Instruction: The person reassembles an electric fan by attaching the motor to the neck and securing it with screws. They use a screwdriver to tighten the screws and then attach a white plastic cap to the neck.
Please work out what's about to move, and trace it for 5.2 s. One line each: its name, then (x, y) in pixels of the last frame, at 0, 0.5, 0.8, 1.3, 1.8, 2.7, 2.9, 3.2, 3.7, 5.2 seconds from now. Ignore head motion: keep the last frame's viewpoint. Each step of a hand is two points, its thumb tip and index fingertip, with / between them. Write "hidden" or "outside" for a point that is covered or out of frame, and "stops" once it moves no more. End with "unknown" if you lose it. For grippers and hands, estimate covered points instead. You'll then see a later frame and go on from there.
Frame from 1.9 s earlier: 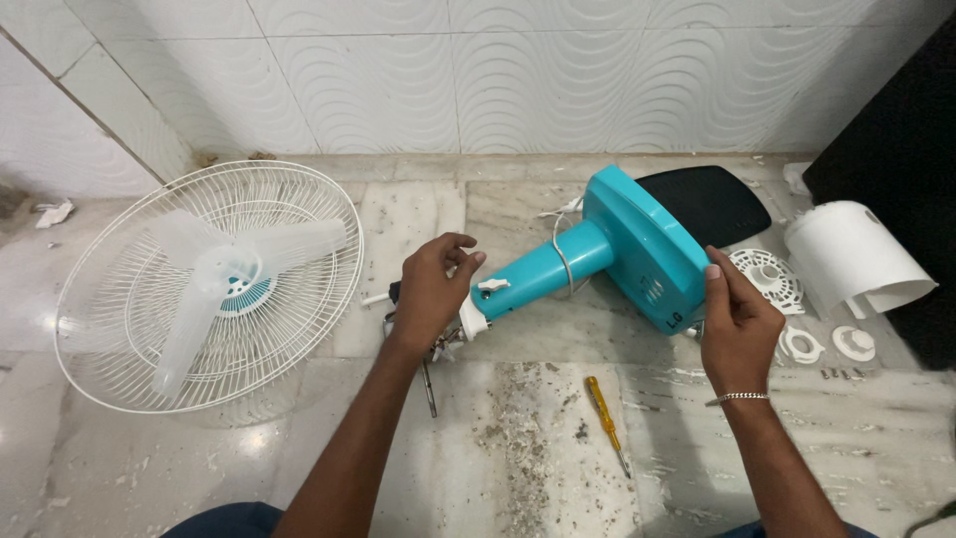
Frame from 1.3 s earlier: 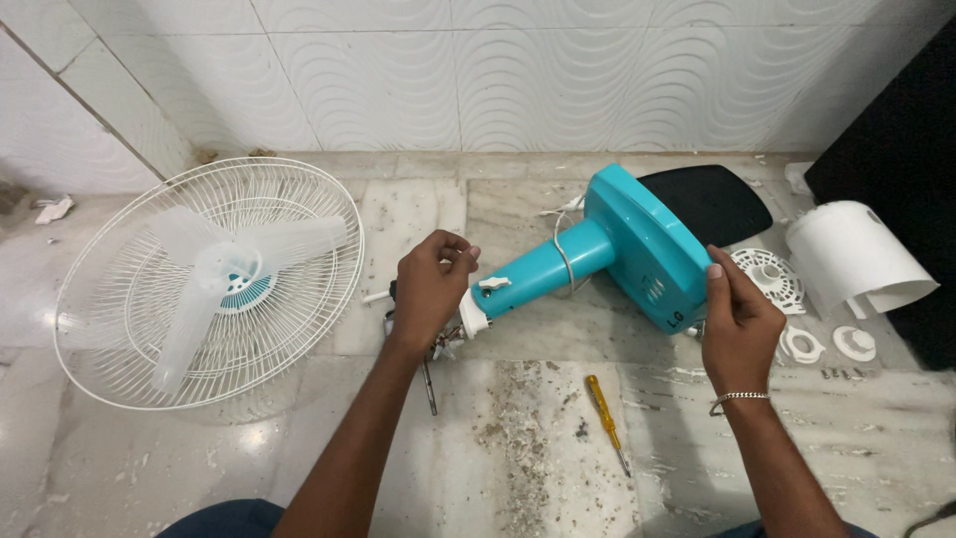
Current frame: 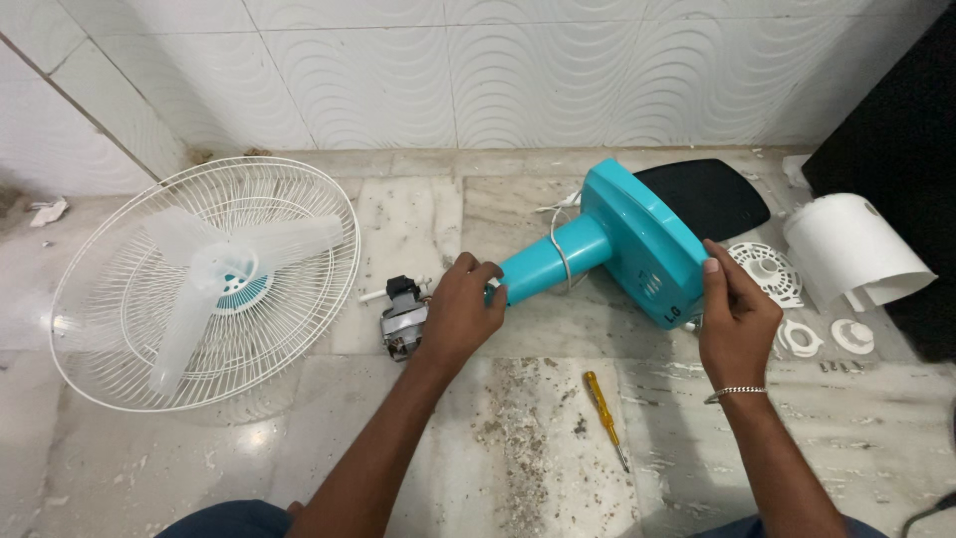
left hand: (502, 290)/(497, 274) (494, 291)/(504, 270) (488, 267)/(480, 253) (497, 281)/(494, 274) (502, 286)/(499, 275) (481, 267)/(471, 250) (502, 272)/(480, 265) (505, 284)/(490, 267) (487, 303)/(502, 273) (488, 288)/(495, 261)
right hand: (711, 264)/(708, 246) (712, 265)/(711, 247) (707, 264)/(707, 244) (659, 280)/(669, 241) (662, 275)/(667, 246) stops

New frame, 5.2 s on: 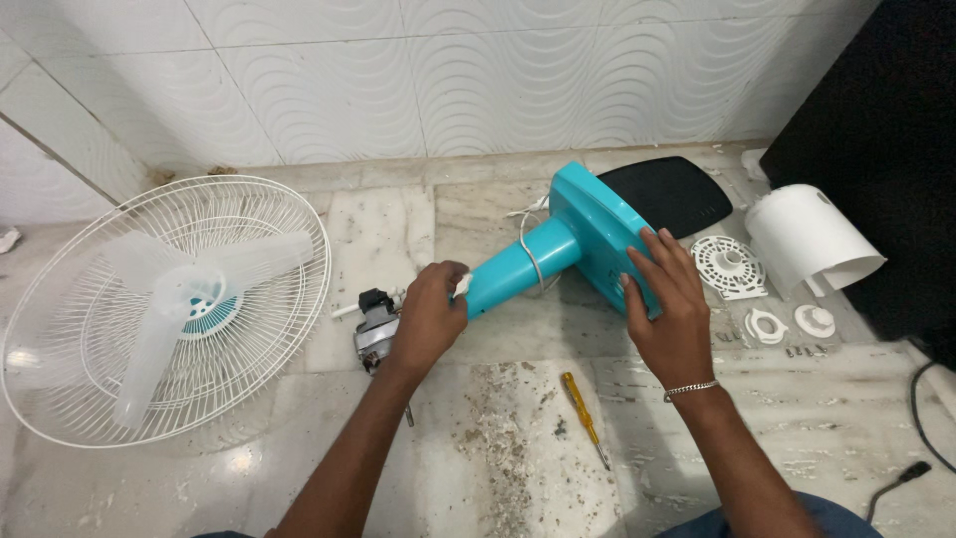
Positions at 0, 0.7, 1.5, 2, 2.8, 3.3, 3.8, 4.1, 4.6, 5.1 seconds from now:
left hand: (457, 297)/(463, 270) (461, 273)/(438, 284) (450, 306)/(473, 283) (471, 275)/(440, 281) (453, 295)/(473, 275) (460, 293)/(474, 284) (455, 312)/(482, 286) (446, 308)/(478, 285) (455, 278)/(446, 284) (456, 270)/(446, 280)

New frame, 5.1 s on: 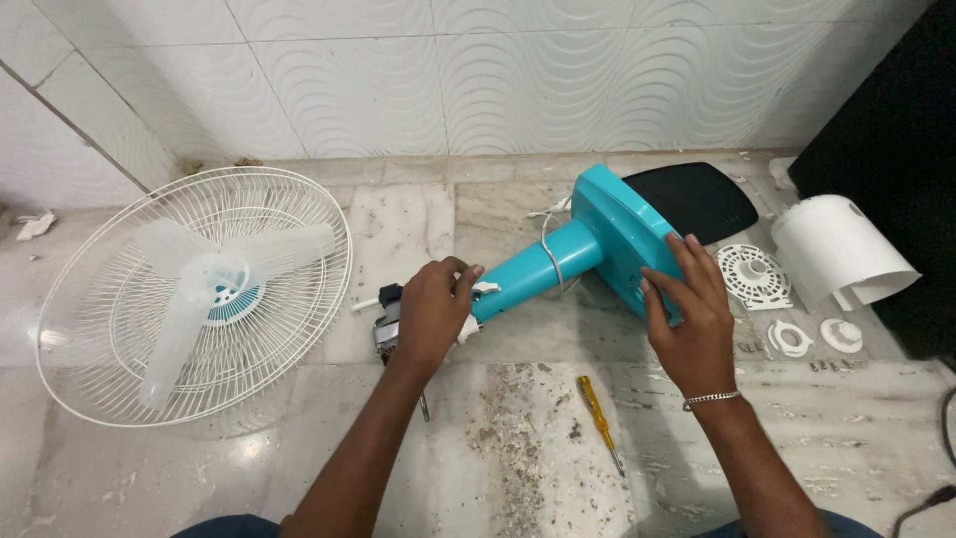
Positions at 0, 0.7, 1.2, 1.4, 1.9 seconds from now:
left hand: (476, 269)/(465, 279) (497, 296)/(488, 284) (491, 299)/(471, 276) (482, 297)/(486, 276) (467, 272)/(475, 255)

